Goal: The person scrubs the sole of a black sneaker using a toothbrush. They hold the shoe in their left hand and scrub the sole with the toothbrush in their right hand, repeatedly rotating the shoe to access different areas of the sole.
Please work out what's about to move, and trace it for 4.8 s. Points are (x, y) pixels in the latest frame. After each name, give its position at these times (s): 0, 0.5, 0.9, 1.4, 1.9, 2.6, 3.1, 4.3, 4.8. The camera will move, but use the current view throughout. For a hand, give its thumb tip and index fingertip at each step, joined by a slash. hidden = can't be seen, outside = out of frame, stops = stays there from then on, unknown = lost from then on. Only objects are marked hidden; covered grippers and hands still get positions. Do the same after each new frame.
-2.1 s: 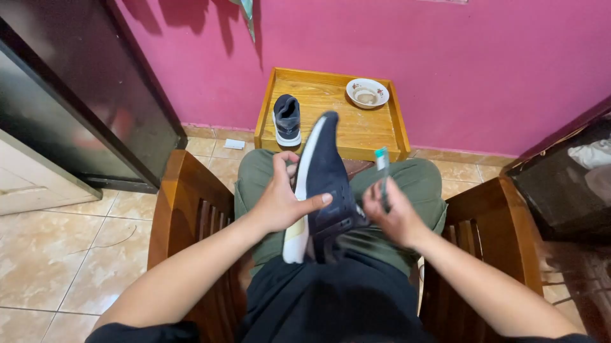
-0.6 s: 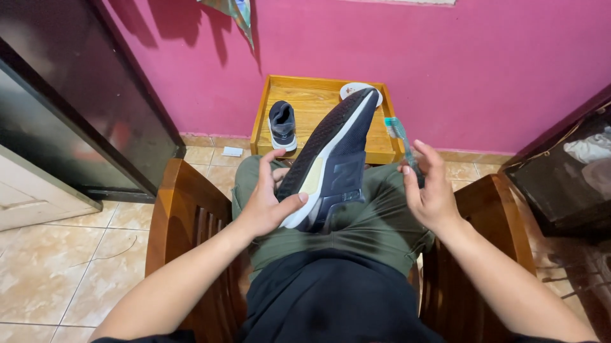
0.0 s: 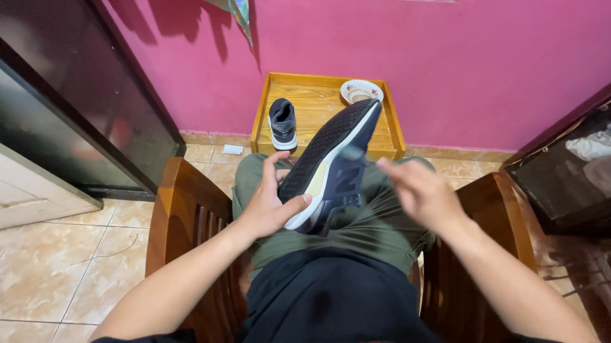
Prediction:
black sneaker with white midsole: (333, 168) (328, 157) (326, 154) (338, 167) (316, 145) (328, 158) (318, 149) (321, 138) (328, 147)
teal toothbrush: (376, 163) (349, 195) (359, 183) (388, 160) (358, 177) (364, 178) (379, 153) (389, 140) (365, 159)
left hand: (308, 201)/(288, 156) (302, 190)/(282, 155) (303, 191)/(281, 155) (307, 201)/(296, 158) (301, 188)/(277, 154) (307, 194)/(287, 157) (296, 187)/(279, 153) (301, 191)/(281, 146) (304, 194)/(297, 157)
right hand: (397, 179)/(378, 167) (377, 205)/(358, 197) (384, 198)/(363, 186) (397, 171)/(386, 156) (386, 194)/(367, 182) (383, 196)/(363, 185) (397, 178)/(381, 160) (401, 167)/(391, 145) (381, 180)/(371, 161)

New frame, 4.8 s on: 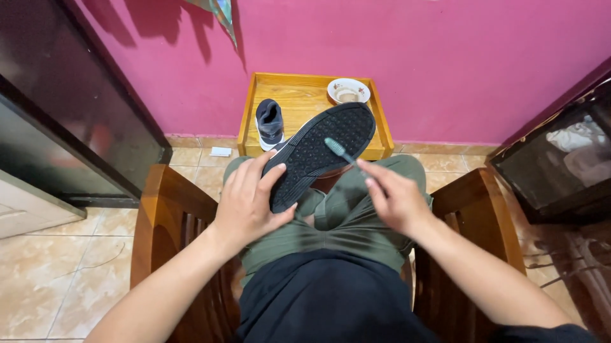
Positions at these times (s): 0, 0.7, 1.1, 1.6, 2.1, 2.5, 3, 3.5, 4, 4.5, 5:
black sneaker with white midsole: (316, 152) (320, 161) (320, 164) (314, 157) (302, 148) (310, 155) (317, 164) (317, 167) (316, 166) (306, 155) (301, 148)
teal toothbrush: (354, 163) (364, 150) (354, 156) (336, 174) (360, 151) (347, 160) (328, 179) (318, 192) (331, 177) (324, 188) (360, 153)
left hand: (294, 200)/(285, 164) (301, 208)/(292, 177) (303, 210)/(289, 190) (295, 202)/(276, 182) (289, 196)/(262, 172) (291, 202)/(271, 179) (298, 207)/(283, 185) (298, 210)/(284, 192) (300, 209)/(280, 191) (294, 199)/(269, 181) (293, 196)/(262, 180)
right hand: (370, 183)/(360, 165) (372, 170)/(366, 149) (362, 178)/(355, 157) (348, 192)/(336, 173) (367, 174)/(362, 154) (357, 179)/(349, 162) (340, 196)/(329, 179) (326, 209)/(332, 220) (341, 193)/(335, 177) (335, 207)/(337, 212) (367, 177)/(363, 159)

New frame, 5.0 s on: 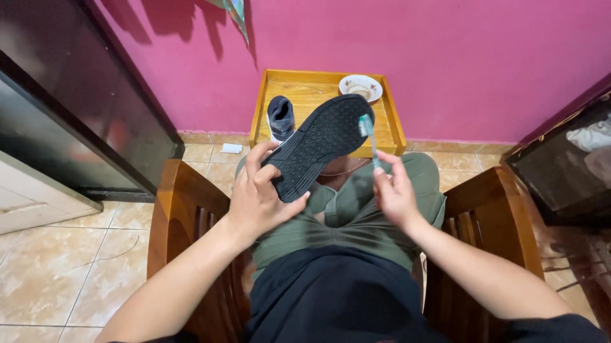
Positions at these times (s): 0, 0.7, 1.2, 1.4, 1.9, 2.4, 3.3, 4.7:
black sneaker with white midsole: (315, 143) (328, 155) (332, 164) (331, 165) (329, 157) (318, 149) (314, 146) (327, 155)
teal toothbrush: (373, 148) (355, 157) (337, 186) (335, 187) (373, 151) (345, 174) (339, 179) (358, 168)
left hand: (307, 191)/(276, 175) (317, 198)/(295, 188) (317, 202)/(298, 191) (318, 204)/(301, 193) (316, 201)/(293, 191) (306, 191)/(281, 182) (302, 190)/(275, 175) (312, 198)/(291, 187)
right hand: (380, 172)/(376, 154) (368, 179)/(362, 161) (344, 201)/(340, 196) (364, 177)/(358, 160) (380, 175)/(372, 155) (357, 197)/(354, 182) (350, 201)/(350, 195) (364, 187)/(365, 178)

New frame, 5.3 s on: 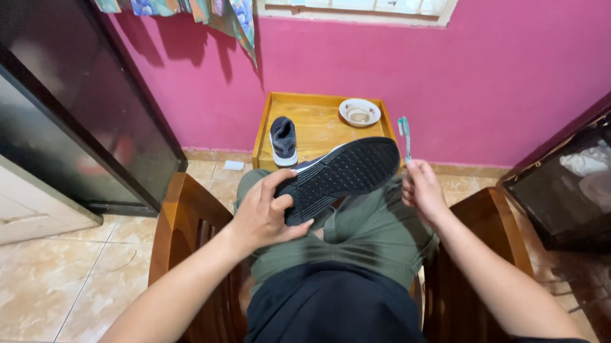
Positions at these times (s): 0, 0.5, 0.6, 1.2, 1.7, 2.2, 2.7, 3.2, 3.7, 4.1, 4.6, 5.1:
black sneaker with white midsole: (334, 178) (345, 197) (346, 198) (342, 193) (328, 191) (347, 143) (337, 171) (335, 174) (335, 177) (333, 178) (336, 184) (338, 185)
teal toothbrush: (408, 150) (411, 154) (418, 153) (420, 152) (416, 137) (364, 153) (353, 172) (329, 194) (349, 179) (323, 203) (357, 175) (338, 202)
left hand: (311, 219)/(287, 204) (317, 225)/(297, 191) (320, 228)/(306, 201) (319, 228)/(276, 154) (321, 234)/(293, 174) (345, 169)/(321, 128) (340, 205)/(309, 160) (332, 207)/(302, 164) (331, 200)/(313, 168) (331, 199)/(311, 168) (342, 212)/(319, 166) (343, 219)/(320, 168)
right hand: (411, 162)/(406, 165) (409, 160)/(393, 173) (414, 156)/(390, 166) (422, 164)/(405, 184) (421, 155)/(408, 156) (379, 172)/(368, 151) (361, 191)/(355, 171) (340, 209)/(330, 193) (358, 195)/(350, 179) (332, 218)/(323, 202) (368, 192)/(359, 173) (346, 211)/(337, 198)

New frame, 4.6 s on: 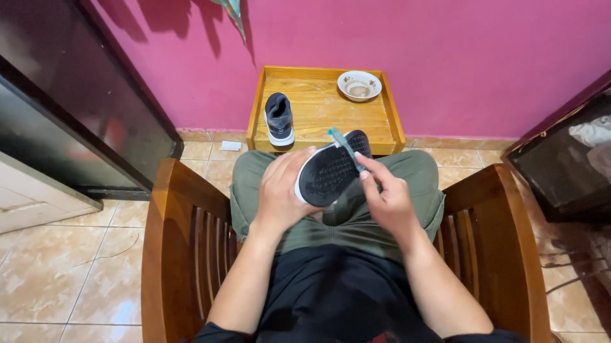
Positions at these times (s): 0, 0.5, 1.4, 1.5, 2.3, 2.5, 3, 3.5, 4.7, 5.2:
black sneaker with white midsole: (331, 170) (334, 171) (334, 177) (331, 182) (330, 182) (330, 176) (326, 157) (333, 168) (340, 161) (343, 171)
teal toothbrush: (354, 158) (334, 189) (329, 196) (347, 175) (345, 182) (346, 172) (337, 178) (379, 147) (351, 170) (319, 207)
left hand: (339, 200)/(313, 151) (339, 208)/(313, 153) (338, 207)/(317, 155) (338, 207)/(318, 159) (337, 214)/(317, 157) (338, 208)/(313, 153) (331, 190)/(299, 150) (325, 188)/(306, 160) (328, 185)/(308, 157) (341, 204)/(316, 158)
right hand: (367, 176)/(357, 157) (343, 198)/(333, 185) (340, 206)/(333, 197) (357, 188)/(349, 176) (355, 195)/(348, 185) (353, 188)/(346, 173) (345, 193)/(338, 179) (384, 164)/(380, 146) (357, 186)/(350, 167) (333, 215)/(320, 199)

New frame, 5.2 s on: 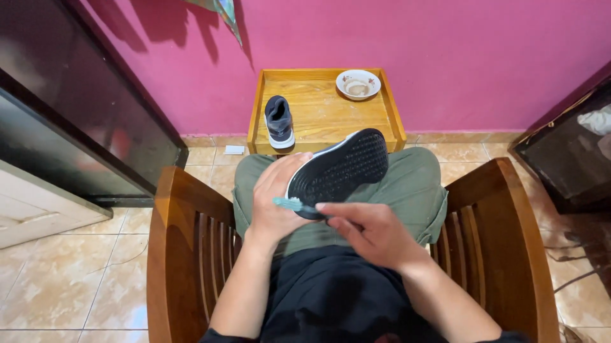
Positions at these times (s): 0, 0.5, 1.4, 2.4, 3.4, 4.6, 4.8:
black sneaker with white midsole: (335, 172) (328, 187) (329, 190) (301, 144) (311, 146) (292, 139) (297, 141)
teal toothbrush: (314, 210) (347, 184) (341, 195) (361, 170) (323, 210) (339, 186) (316, 209)
left hand: (334, 206)/(308, 161) (340, 218)/(313, 163) (340, 220)/(316, 165) (315, 183)/(255, 154) (303, 179)/(269, 164) (289, 168)/(259, 159) (291, 172)/(263, 161)
right hand: (328, 216)/(315, 201) (361, 197)/(349, 185) (354, 205)/(341, 191) (371, 178)/(364, 165) (338, 211)/(328, 209) (351, 193)/(343, 185) (332, 210)/(321, 206)

